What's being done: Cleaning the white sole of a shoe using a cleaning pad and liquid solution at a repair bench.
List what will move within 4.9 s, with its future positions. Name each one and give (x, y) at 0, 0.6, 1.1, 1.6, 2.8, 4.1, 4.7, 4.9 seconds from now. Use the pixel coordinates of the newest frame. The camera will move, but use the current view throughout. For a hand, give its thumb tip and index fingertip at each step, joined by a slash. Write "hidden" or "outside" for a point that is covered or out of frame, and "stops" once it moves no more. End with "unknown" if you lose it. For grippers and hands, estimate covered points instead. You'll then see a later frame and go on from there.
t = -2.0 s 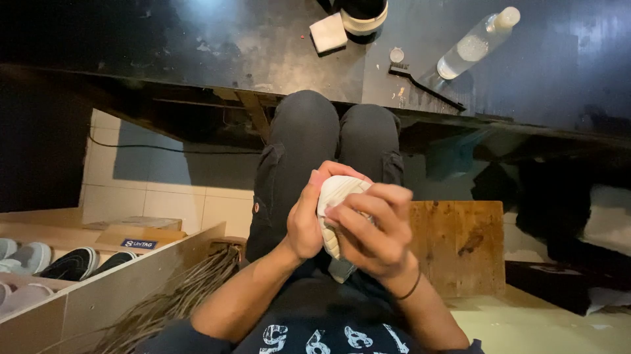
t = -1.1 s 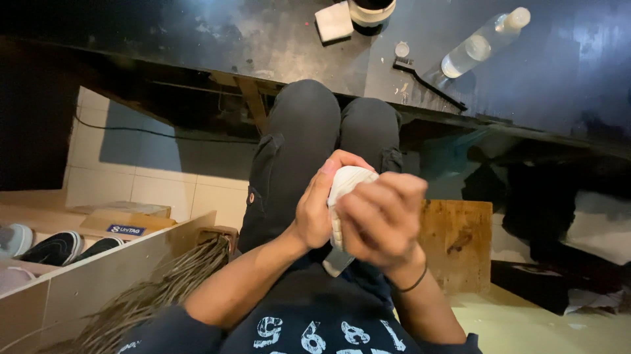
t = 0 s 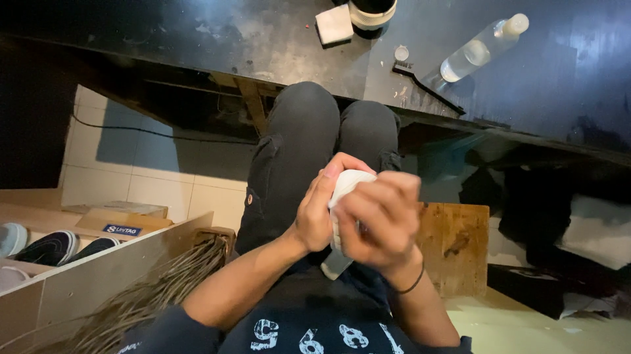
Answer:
sneaker with white grid-pattern sole: (342, 214) (341, 218) (342, 212) (345, 221) (344, 223) (340, 231) (344, 224) (344, 224)
right hand: (342, 201)/(342, 208) (342, 203)/(343, 203) (336, 207)/(337, 209) (369, 175)/(366, 180) (356, 188)/(357, 189) (335, 202)/(336, 200) (365, 182)/(364, 185) (360, 182)/(359, 184)

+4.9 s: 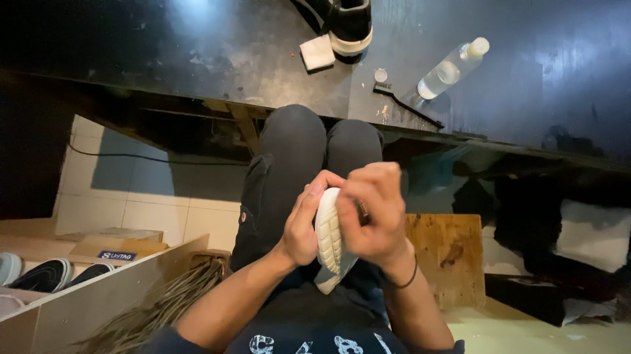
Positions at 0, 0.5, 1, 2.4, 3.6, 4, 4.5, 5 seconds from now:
sneaker with white grid-pattern sole: (330, 235) (323, 237) (321, 236) (321, 227) (320, 225) (327, 226) (332, 228) (325, 226)
small white cleaning pad: hidden (354, 196) hidden hidden hidden (374, 172) (363, 189) hidden
left hand: (318, 188)/(351, 195) (297, 186)/(343, 198) (310, 190)/(347, 199) (316, 174)/(350, 183) (316, 169)/(347, 179) (303, 173)/(342, 181) (316, 179)/(344, 185) (322, 175)/(348, 179)
right hand: (342, 195)/(341, 197) (360, 193)/(362, 195) (335, 210)/(337, 212) (321, 202)/(325, 206) (318, 201)/(324, 202) (379, 168)/(379, 174) (372, 188)/(363, 184) (334, 203)/(337, 205)

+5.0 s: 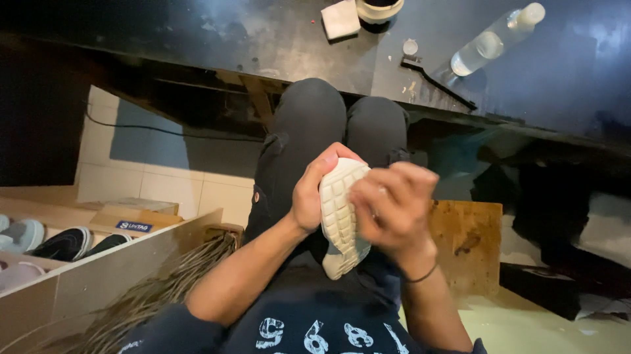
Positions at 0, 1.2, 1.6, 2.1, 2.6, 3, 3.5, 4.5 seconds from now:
left hand: (340, 157)/(368, 163) (334, 156)/(364, 162) (334, 156)/(364, 162) (337, 160)/(367, 165) (330, 164)/(362, 167) (327, 168)/(360, 170) (325, 170)/(358, 172) (321, 176)/(353, 177)
right hand: (352, 189)/(355, 191) (347, 190)/(352, 193) (354, 185)/(358, 186) (331, 205)/(335, 207) (358, 191)/(360, 193) (345, 202)/(347, 204) (354, 192)/(356, 196) (381, 177)/(378, 183)

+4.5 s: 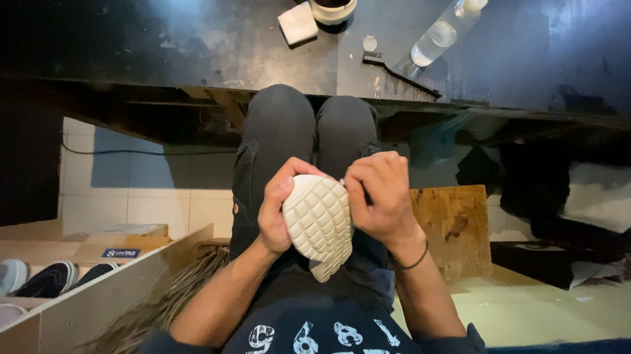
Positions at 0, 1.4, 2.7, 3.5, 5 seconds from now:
sneaker with white grid-pattern sole: (319, 222) (310, 231) (307, 229) (292, 221) (302, 221)
small white cleaning pad: (343, 182) hidden hidden (351, 210) (322, 224)
left hand: (289, 181)/(323, 178) (277, 206)/(310, 196) (284, 203)/(314, 194) (242, 191)/(288, 169) (292, 207)/(303, 185)
right hand: (349, 174)/(347, 181) (337, 213)/(338, 217) (328, 201)/(332, 206) (361, 207)/(350, 206) (325, 225)/(326, 224)

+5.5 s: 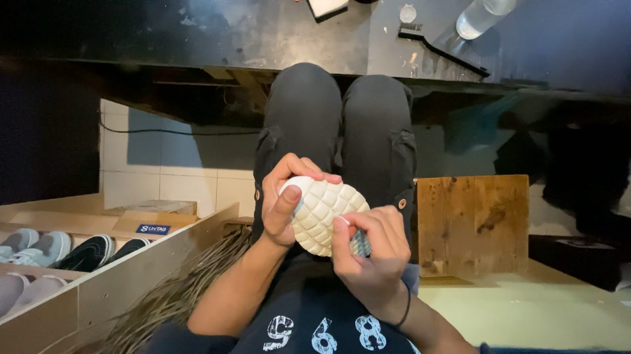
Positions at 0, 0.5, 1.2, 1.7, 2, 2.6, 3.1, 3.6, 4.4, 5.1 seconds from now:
sneaker with white grid-pattern sole: (323, 217) (321, 216) (318, 214) (317, 209) (322, 210) (329, 216) (332, 215) (331, 213) (357, 209) (350, 209)
small white cleaning pad: (344, 220) (338, 210) (335, 210) (328, 197) (363, 209) hidden hidden hidden (376, 158) (364, 170)
left hand: (299, 189)/(318, 181) (304, 185)/(323, 182) (300, 177)/(318, 178) (305, 173)/(328, 170) (285, 160)/(324, 151) (318, 162)/(322, 186) (319, 160)/(320, 191) (321, 154)/(322, 185) (375, 163)/(368, 151) (358, 170)/(343, 163)
right hand: (338, 217)/(343, 222) (337, 208)/(340, 214) (334, 207)/(337, 218) (328, 196)/(324, 195) (369, 208)/(368, 210) (327, 193)/(325, 188) (336, 180)/(339, 177) (323, 186)/(326, 189) (374, 164)/(385, 155) (363, 176)/(373, 171)

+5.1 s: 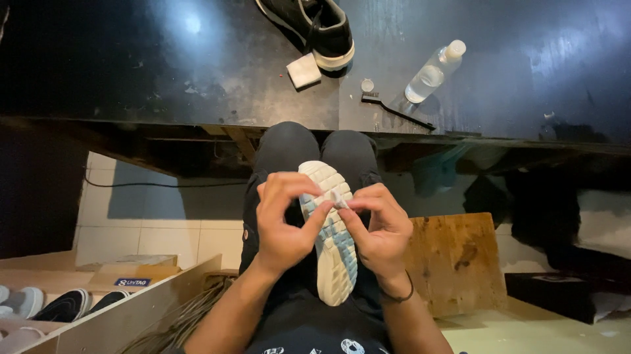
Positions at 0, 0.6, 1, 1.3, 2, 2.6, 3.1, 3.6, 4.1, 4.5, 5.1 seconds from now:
small white cleaning pad: (338, 200) (339, 214) (340, 212) (326, 211) (338, 215) (337, 209) (352, 97) (339, 79) (333, 86) stops
left hand: (334, 200)/(321, 194) (343, 229)/(334, 220) (337, 217)/(332, 217) (322, 212)/(323, 211) (328, 221)/(315, 209) (328, 218)/(316, 205) (282, 94)/(289, 122) (305, 80)/(289, 72) (326, 93)/(319, 72) (323, 92)/(329, 63) (332, 89)/(332, 87)
right hand: (338, 206)/(347, 202) (350, 214)/(351, 227) (353, 210)/(348, 224) (328, 219)/(335, 211) (359, 210)/(351, 219) (347, 211)/(357, 196) (353, 101)/(353, 95) (351, 103)/(350, 98) (339, 90)/(342, 88) (345, 81)/(344, 73) (341, 85)/(341, 76)

